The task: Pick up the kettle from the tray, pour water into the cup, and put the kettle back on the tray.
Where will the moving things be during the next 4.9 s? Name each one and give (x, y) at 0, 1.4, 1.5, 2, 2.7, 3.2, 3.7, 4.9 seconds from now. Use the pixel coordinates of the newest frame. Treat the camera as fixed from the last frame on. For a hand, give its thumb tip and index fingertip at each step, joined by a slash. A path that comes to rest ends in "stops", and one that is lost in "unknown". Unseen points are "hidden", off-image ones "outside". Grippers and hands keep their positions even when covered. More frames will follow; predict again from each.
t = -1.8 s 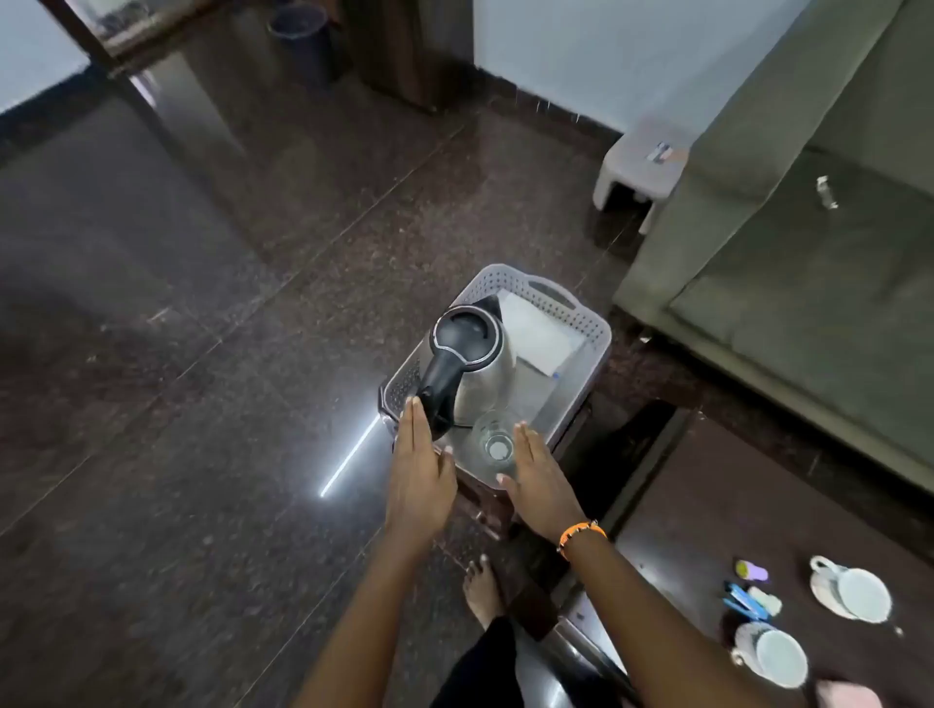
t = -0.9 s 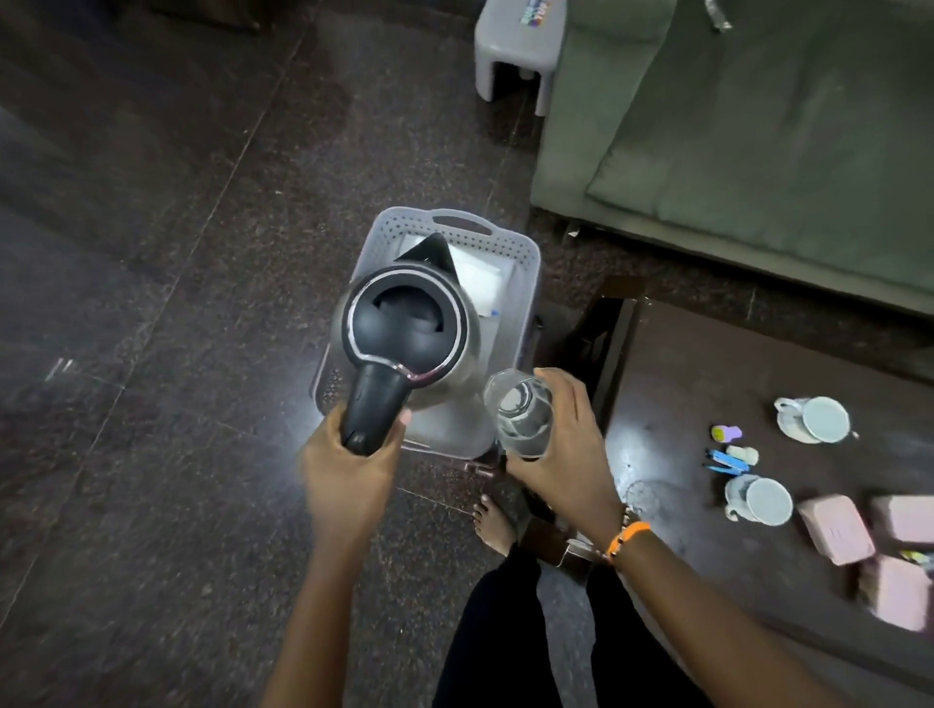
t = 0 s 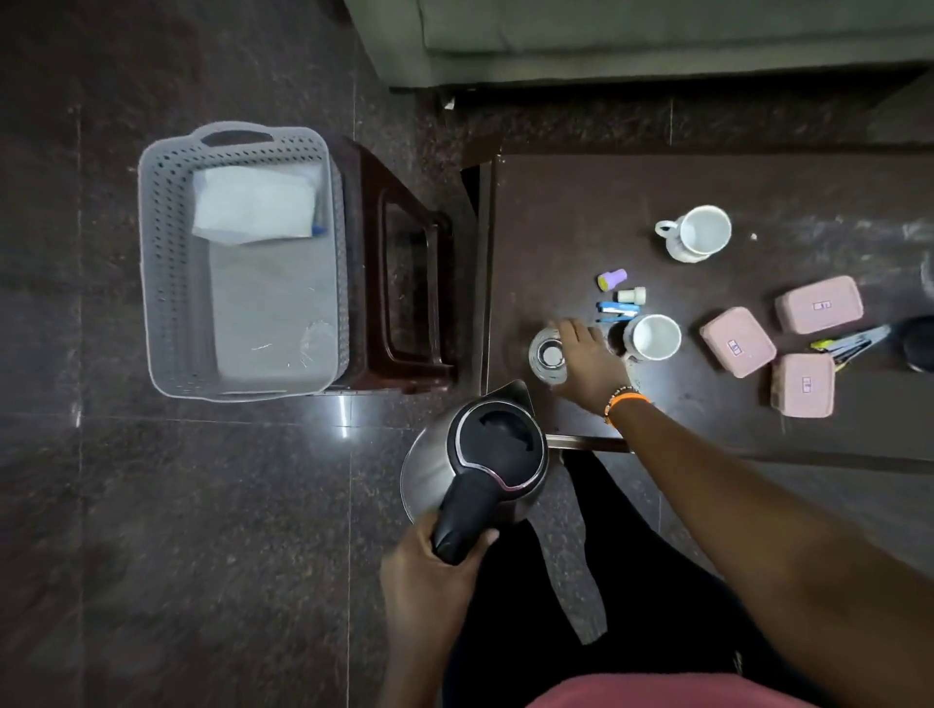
steel kettle with black lid and handle: (479, 460) (559, 420) (557, 422) (554, 429) (557, 436) (559, 441) stops
left hand: (496, 533)/(463, 547) (553, 426)/(533, 471) (557, 429)/(530, 471) (555, 432)/(526, 473) (562, 418)/(533, 463) (566, 418)/(532, 460) (570, 414)/(533, 455) (566, 407)/(534, 452)
right hand: (551, 390)/(554, 324) (620, 396)/(588, 329) (622, 393)/(589, 328) (620, 396)/(589, 332) (618, 375)/(582, 331) (616, 375)/(583, 331) (612, 374)/(599, 358) (610, 371)/(592, 346)

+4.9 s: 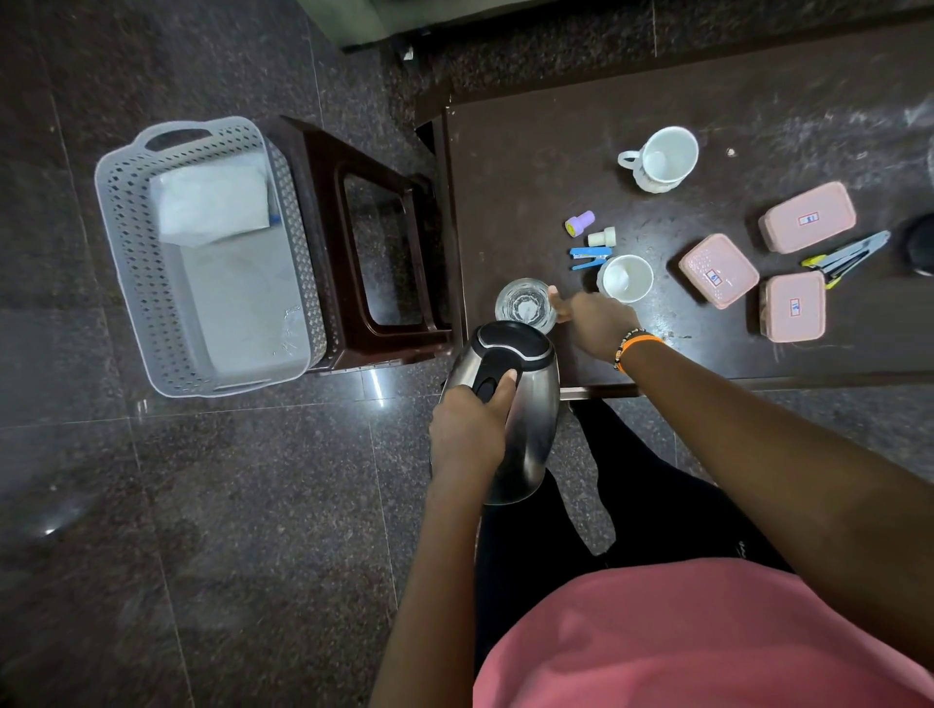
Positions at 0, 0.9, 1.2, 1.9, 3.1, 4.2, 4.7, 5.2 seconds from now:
steel kettle with black lid and handle: (506, 404) (507, 403) (508, 402) (507, 400) (506, 401) (501, 382) (475, 360) (242, 313)
left hand: (513, 367)/(492, 412) (515, 362)/(492, 405) (514, 363)/(495, 406) (512, 360)/(489, 399) (517, 360)/(494, 402) (514, 425)/(486, 433) (449, 445)/(430, 444) (150, 439)/(107, 448)
right hand: (577, 321)/(560, 296) (581, 322)/(570, 311) (579, 320)/(554, 297) (580, 323)/(563, 308) (583, 324)/(548, 296) (588, 327)/(544, 287) (529, 303)/(515, 294) (289, 316)/(287, 311)

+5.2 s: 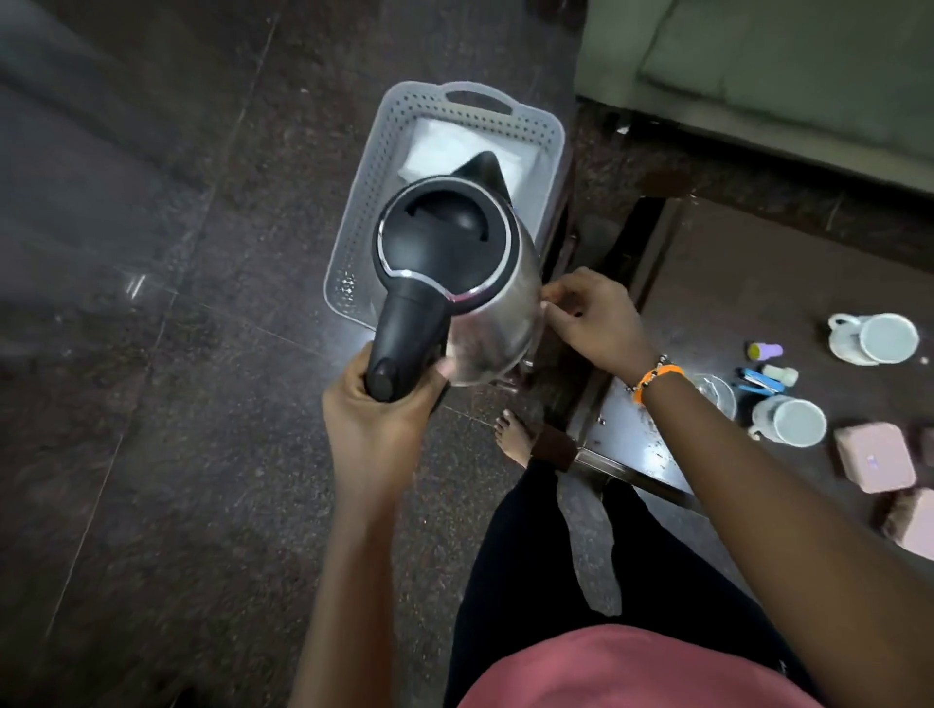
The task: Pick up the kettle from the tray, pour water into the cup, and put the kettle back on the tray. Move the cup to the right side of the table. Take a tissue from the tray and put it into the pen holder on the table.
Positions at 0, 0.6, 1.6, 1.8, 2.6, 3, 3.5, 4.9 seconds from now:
steel kettle with black lid and handle: (455, 274) (395, 220) (382, 231) stops
clear drinking glass: (709, 397) (709, 397) (709, 397) (709, 397) outside (911, 381) (925, 382) (925, 382)
left hand: (453, 363)/(434, 355) (373, 268)/(359, 263) (572, 415)/(587, 389) (613, 425)/(626, 404) (919, 408)/outside outside (859, 401)/(882, 385) (461, 283)/(463, 265)
right hand: (544, 307)/(538, 300) (518, 272)/(531, 224) (650, 418)/(688, 364) (687, 430)/(688, 370) outside (928, 408)/outside (911, 383)/(902, 360) (494, 195)/(485, 194)

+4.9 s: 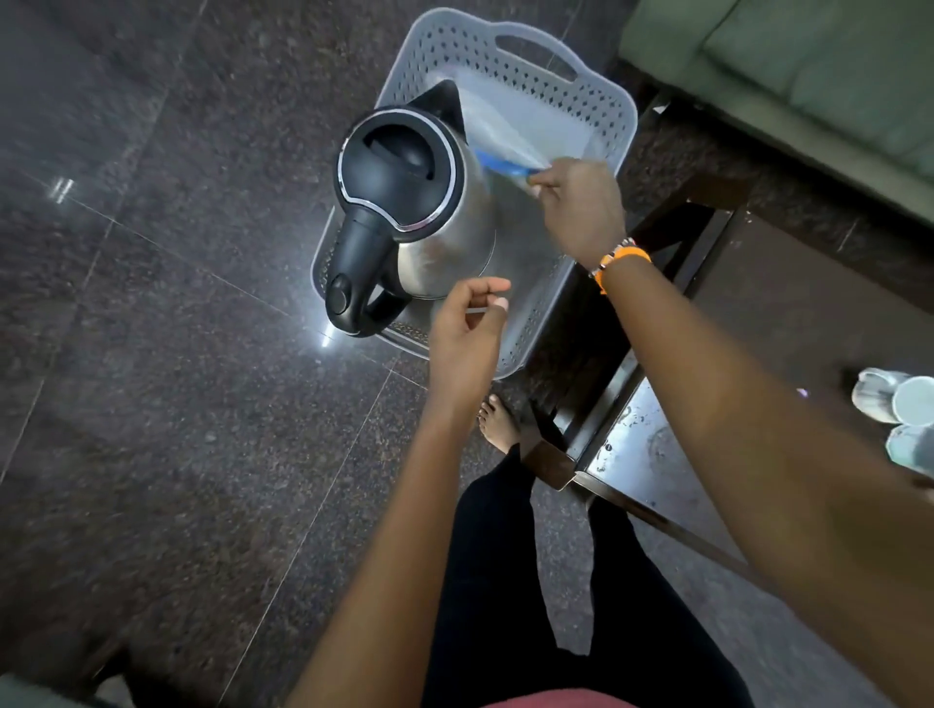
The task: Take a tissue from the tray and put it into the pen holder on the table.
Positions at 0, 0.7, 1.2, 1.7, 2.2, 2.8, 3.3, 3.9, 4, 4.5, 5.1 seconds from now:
clear tissue bag with blue zip: (504, 134) (757, 373) (899, 499) (918, 515) (881, 505) (905, 511) (922, 522) (918, 517) (920, 517) (889, 520) (912, 562)
folded white tissue: hidden hidden hidden hidden hidden hidden hidden hidden hidden (928, 508) outside
left hand: (501, 302)/(511, 284) (756, 397)/(759, 387) outside (920, 521)/outside outside outside outside outside outside (895, 563)/(924, 555) outside
right hand: (546, 185)/(532, 181) (841, 445)/(830, 418) outside outside (922, 532)/(891, 497) (878, 504)/(887, 535) (886, 484)/(872, 487) (879, 514)/(873, 464) (875, 524)/(844, 475) (920, 528)/(898, 506) outside

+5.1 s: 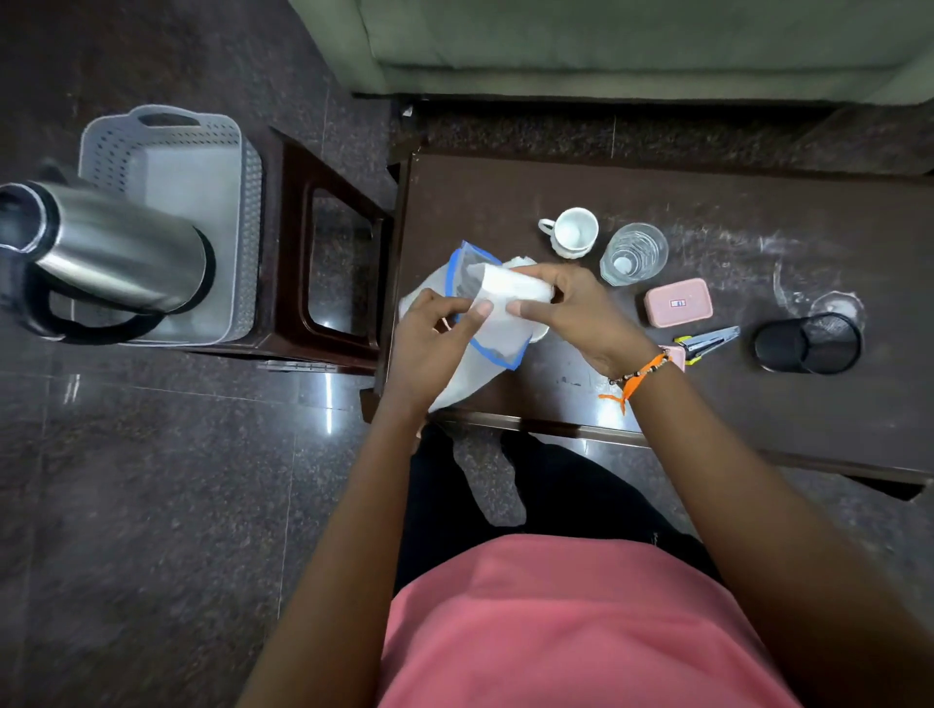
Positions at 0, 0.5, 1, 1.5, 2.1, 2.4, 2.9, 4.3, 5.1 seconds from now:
clear tissue bag with blue zip: (467, 328) (494, 341) (516, 329) (567, 333) (588, 325) (626, 319) (653, 335) (499, 282) (470, 307)
folded white tissue: (509, 307) (546, 309) (572, 339) (614, 355) (633, 337) (755, 329) (847, 341) (704, 243) (689, 259)
black mesh pen holder: (807, 345) (807, 345) (807, 345) (807, 345) (807, 345) (807, 345) (807, 345) (697, 245) (693, 262)
left hand: (486, 304)/(488, 313) (511, 298)/(506, 312) (555, 284)/(553, 316) (585, 295)/(563, 332) (627, 306)/(611, 328) (665, 329)/(662, 333) (674, 361)/(696, 363) (514, 305)/(535, 290) (553, 327)/(545, 306)
right hand: (512, 311)/(503, 280) (562, 293)/(550, 289) (571, 300)/(552, 313) (606, 338)/(605, 304) (635, 318)/(643, 304) (760, 335)/(788, 330) (862, 355)/(857, 355) (694, 267)/(728, 210) (674, 281)/(708, 229)

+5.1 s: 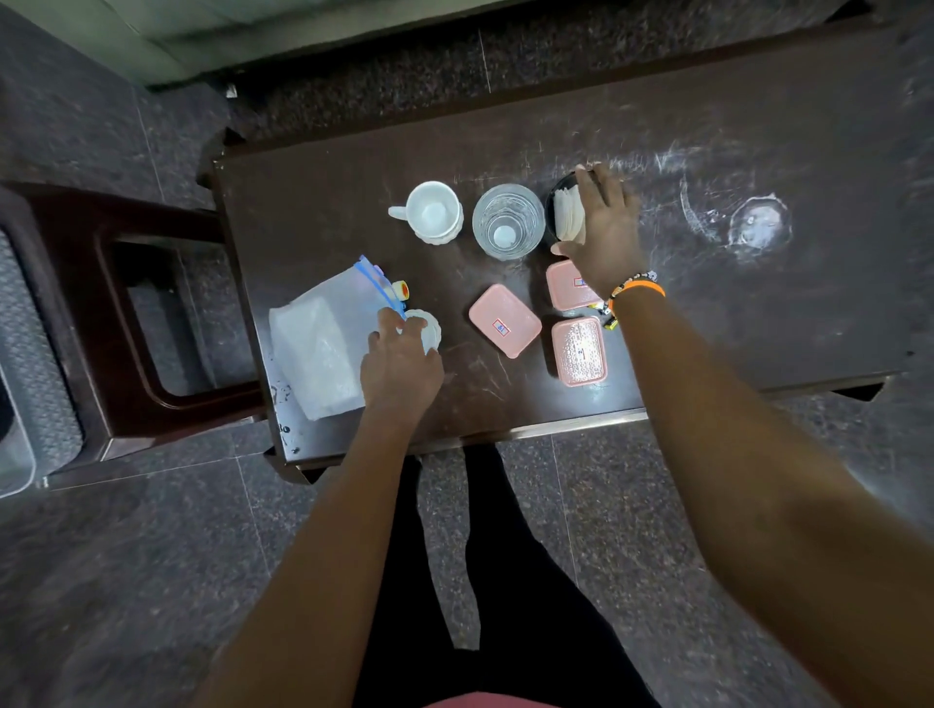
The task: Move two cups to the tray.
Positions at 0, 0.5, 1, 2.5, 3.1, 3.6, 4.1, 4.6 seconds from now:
clear tissue bag with blue zip: (333, 342) (319, 327) stops
larger white ceramic cup: (432, 212) (432, 212) (432, 212) (426, 217) (25, 398) outside outside outside
smaller white ceramic cup: (422, 330) (422, 330) (422, 330) (337, 355) (17, 482) outside outside (27, 427)
left hand: (429, 346)/(416, 319) (465, 353)/(465, 336) (425, 371)/(430, 361) (310, 376)/(327, 396) outside/(14, 525) outside outside outside/(20, 474)
right hand: (560, 244)/(583, 168) (554, 247)/(578, 193) (461, 349)/(452, 335) (426, 247)/(419, 240) (66, 402)/(48, 395) outside outside outside

